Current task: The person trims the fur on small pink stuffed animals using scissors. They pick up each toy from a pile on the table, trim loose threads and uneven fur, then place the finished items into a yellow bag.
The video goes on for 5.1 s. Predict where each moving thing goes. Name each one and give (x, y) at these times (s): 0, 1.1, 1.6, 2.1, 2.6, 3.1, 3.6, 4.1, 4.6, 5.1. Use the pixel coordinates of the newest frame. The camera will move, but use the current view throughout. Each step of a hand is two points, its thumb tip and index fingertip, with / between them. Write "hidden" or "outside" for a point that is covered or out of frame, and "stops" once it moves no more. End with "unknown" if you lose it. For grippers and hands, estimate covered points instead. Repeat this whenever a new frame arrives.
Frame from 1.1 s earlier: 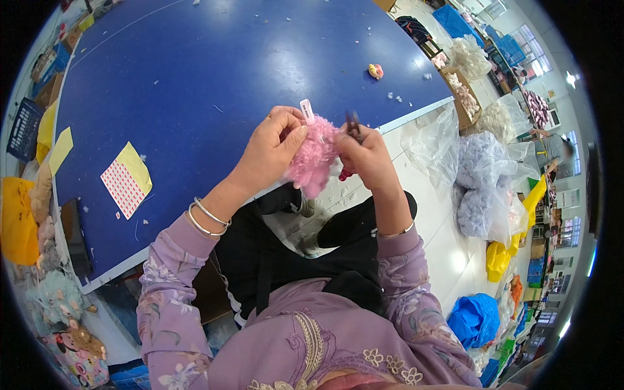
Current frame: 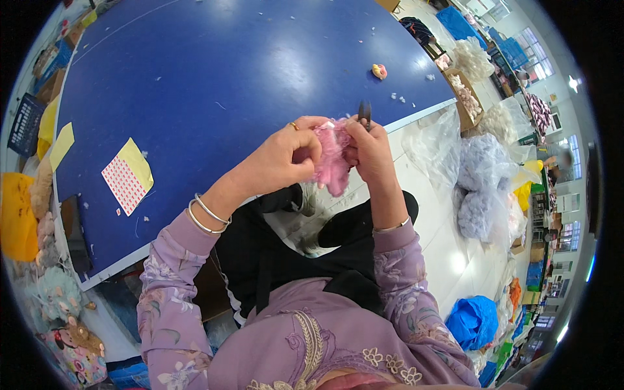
pink furry plush toy: (331, 154) (312, 143) (304, 137) (294, 143) (287, 144) (299, 127) (306, 116) (306, 103) (302, 134) (299, 133)
thread snips with red cord: (365, 117) (353, 118) (352, 124) (329, 126) (317, 140) (346, 126) (342, 124) (334, 120) (335, 92) (346, 88)
left hand: (309, 169)/(318, 162) (298, 143)/(296, 135) (295, 128)/(297, 104) (299, 121)/(297, 105) (297, 121)/(298, 114) (292, 118)/(292, 103) (285, 115)/(273, 100) (317, 129)/(304, 94) (305, 127)/(316, 110) (311, 147)/(314, 118)
right hand: (348, 121)/(350, 130) (336, 123)/(342, 135) (327, 124)/(333, 133) (315, 130)/(318, 132) (302, 137)/(305, 131) (317, 136)/(321, 123) (315, 128)/(327, 113) (306, 127)/(313, 112) (313, 92)/(316, 104) (327, 81)/(329, 103)

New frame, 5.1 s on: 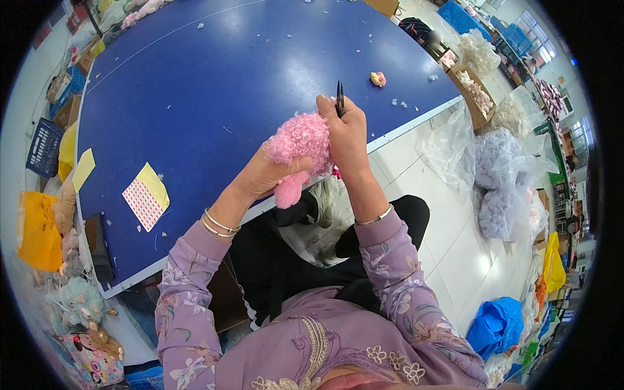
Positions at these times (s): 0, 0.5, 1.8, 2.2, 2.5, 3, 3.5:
pink furry plush toy: (298, 151) (286, 146) (282, 149) (268, 137) (269, 137) (282, 131) (293, 127)
thread snips with red cord: (339, 103) (325, 103) stops
left hand: (308, 163)/(313, 135) (293, 133)/(293, 128) (283, 126)/(290, 125) (263, 116)/(269, 118) (258, 117)/(266, 118) (271, 121)/(279, 114) (279, 120)/(292, 124)
right hand: (321, 98)/(326, 119) (308, 101)/(310, 119) (321, 105)/(322, 114) (378, 77)/(379, 69) (383, 89)/(379, 87) (327, 107)/(319, 107) (307, 127)/(313, 117)

